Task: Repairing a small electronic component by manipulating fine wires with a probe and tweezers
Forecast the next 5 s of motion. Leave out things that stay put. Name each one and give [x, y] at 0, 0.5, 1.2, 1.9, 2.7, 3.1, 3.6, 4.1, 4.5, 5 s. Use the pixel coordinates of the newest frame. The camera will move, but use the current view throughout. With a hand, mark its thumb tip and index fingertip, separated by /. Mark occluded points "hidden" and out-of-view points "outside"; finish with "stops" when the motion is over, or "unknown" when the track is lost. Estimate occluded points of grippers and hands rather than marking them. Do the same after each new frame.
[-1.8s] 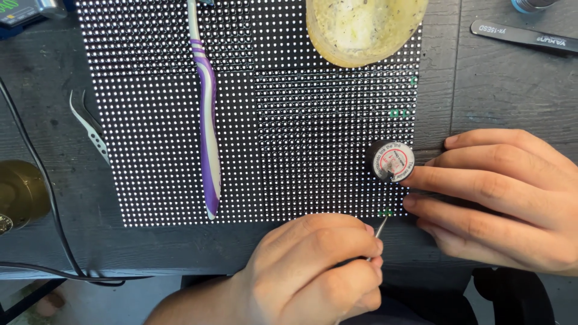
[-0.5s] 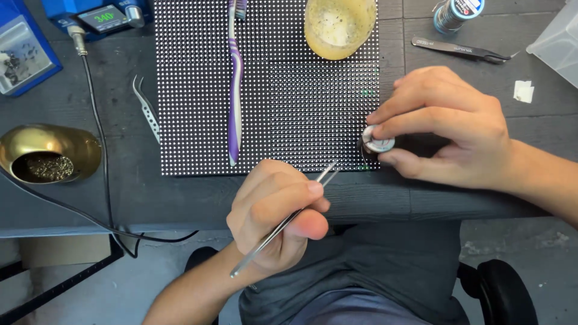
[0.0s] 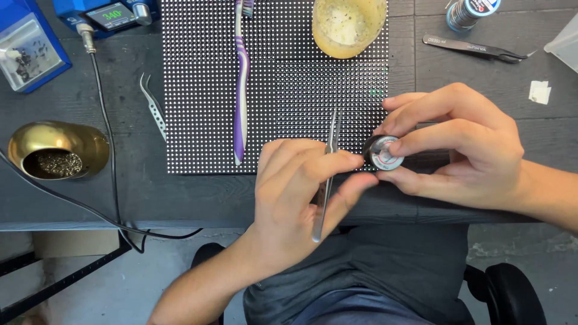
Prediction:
straight silver tweezers: [326, 179] [320, 183] [326, 186] [332, 201] [327, 200] [320, 187] [326, 170] [327, 168] [329, 176] [328, 190]
small copper wire spool with white label: [384, 153] [375, 146] [377, 162] [375, 166] [388, 151] [392, 133] [388, 125] [390, 130] stops
left hand: [368, 177]/[353, 161] [349, 166]/[349, 169] [353, 171]/[349, 165] [353, 175]/[350, 182] [351, 181]/[346, 187] [348, 171]/[342, 175] [355, 160]/[351, 160] [355, 160]/[350, 161] [337, 170]/[342, 153] [345, 179]/[351, 166]
right hand: [384, 173]/[397, 148] [386, 162]/[395, 149] [380, 175]/[371, 147] [386, 172]/[378, 162] [398, 152]/[393, 142] [400, 124]/[393, 121] [393, 119]/[384, 111] [421, 118]/[412, 93] [511, 18]/[493, 16] [494, 58]/[496, 39]

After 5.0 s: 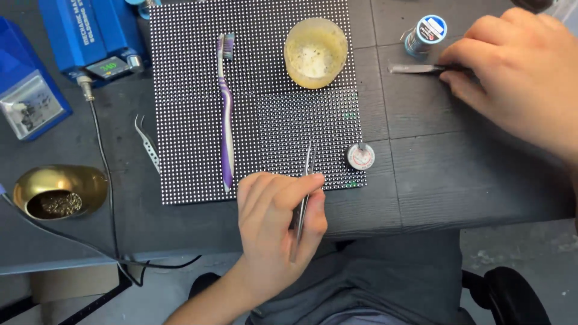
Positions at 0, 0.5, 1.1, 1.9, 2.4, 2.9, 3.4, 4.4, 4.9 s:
straight silver tweezers: [302, 204] [311, 183] [319, 185] [319, 190] [320, 192] [322, 196] [322, 195] [304, 205] [196, 137]
black curved-tip tweezers: [433, 69] [430, 104] [411, 132] [407, 129] [406, 128] [409, 126] [408, 127] [408, 126] [397, 132]
left hand: [316, 193]/[319, 181] [345, 180]/[333, 165] [346, 167]/[346, 166] [347, 163]/[345, 161] [347, 162]/[348, 156] [347, 160]/[349, 160] [347, 158]/[348, 157] [324, 176]/[320, 161] [171, 149]/[166, 126]
right hand: [446, 75]/[445, 60] [439, 132]/[409, 120] [408, 152]/[393, 142] [385, 156]/[376, 143] [382, 155]/[376, 142] [386, 153]/[380, 142] [385, 154]/[379, 143] [385, 152]/[380, 142] [374, 156]/[370, 146]

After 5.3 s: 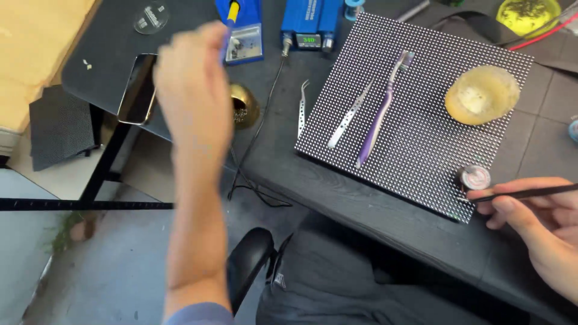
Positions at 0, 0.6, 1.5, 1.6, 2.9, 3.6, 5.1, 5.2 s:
black curved-tip tweezers: [528, 193] [549, 192] [540, 195] [539, 195] [528, 194] stops
yellow and blue soldering iron: [232, 16] [317, 96] [435, 206] [433, 210] [435, 233] [434, 241] [434, 237] [435, 236]
left hand: [219, 59]/[233, 34] [229, 46]/[233, 41] [427, 209]/[427, 232] [432, 216]/[433, 227] [440, 258]/[431, 244] [436, 269]/[434, 248] [440, 266]/[441, 247] [440, 265]/[441, 246]
right hand: [500, 197]/[494, 191] [508, 204]/[508, 196] [498, 202]/[502, 188] [497, 200]/[500, 187] [495, 198]/[494, 190] stops

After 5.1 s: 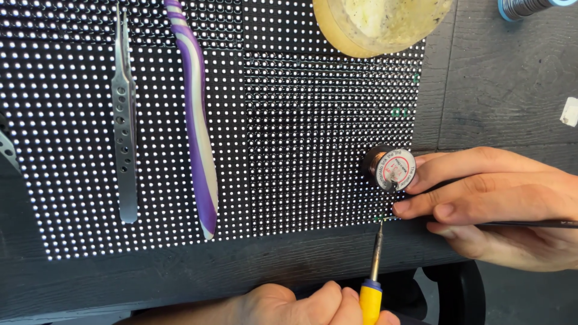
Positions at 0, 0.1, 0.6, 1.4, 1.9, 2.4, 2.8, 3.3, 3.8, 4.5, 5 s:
left hand: outside/[381, 301] outside/[381, 302] [386, 324]/[384, 303] outside/[374, 303] outside/[374, 304] outside/[373, 300] stops

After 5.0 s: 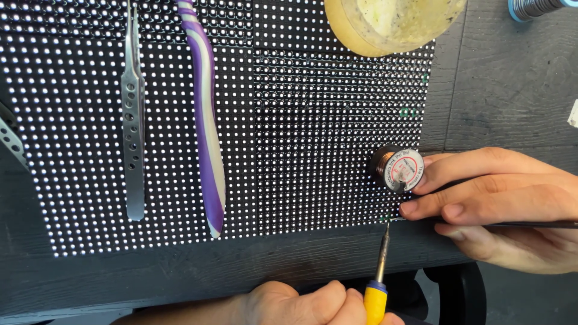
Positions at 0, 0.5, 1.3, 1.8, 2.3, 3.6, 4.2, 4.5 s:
black curved-tip tweezers: [508, 224] [507, 224] [512, 223] [515, 230] [516, 229] [522, 230] stops
left hand: outside/[375, 298] outside/[374, 302] [397, 316]/[395, 309] [389, 321]/[392, 315] [389, 321]/[393, 317] [396, 320]/[396, 318] [394, 315]/[400, 320] [397, 313]/[405, 316]
right hand: [455, 226]/[453, 216] [455, 226]/[453, 217] [457, 227]/[453, 218] [460, 228]/[454, 222] [461, 228]/[460, 218] [467, 229]/[469, 218] stops

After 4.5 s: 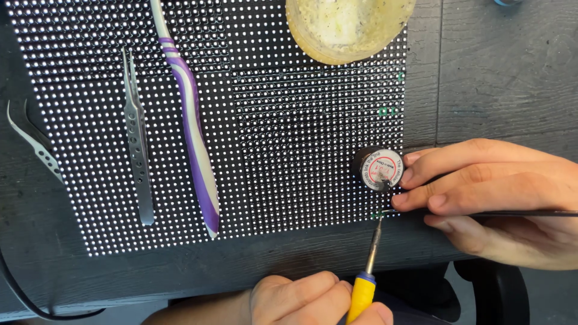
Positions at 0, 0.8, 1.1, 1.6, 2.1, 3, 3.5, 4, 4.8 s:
black curved-tip tweezers: [495, 213] [493, 215] [493, 216] [495, 215] [526, 193] [471, 84] stops
yellow and blue soldering iron: [361, 297] [362, 292] [362, 292] [363, 295] [355, 307] outside outside [354, 321] [362, 310]
blue solder wire spool: [508, 2] [508, 2] [508, 2] [508, 2] [508, 2] outside [483, 218] [432, 244] [435, 244]
left hand: [376, 301]/[384, 304] [382, 301]/[384, 299] [382, 303]/[384, 298] [382, 300]/[386, 303] [368, 312]/[383, 321] outside outside [365, 314]/outside [381, 314]/[389, 324]
right hand: [435, 216]/[434, 208] [433, 217]/[432, 210] [433, 219]/[432, 212] [433, 218]/[432, 208] [480, 208]/[474, 179] outside [467, 247]/[491, 222] [452, 260]/[430, 233] [446, 261]/[424, 229]

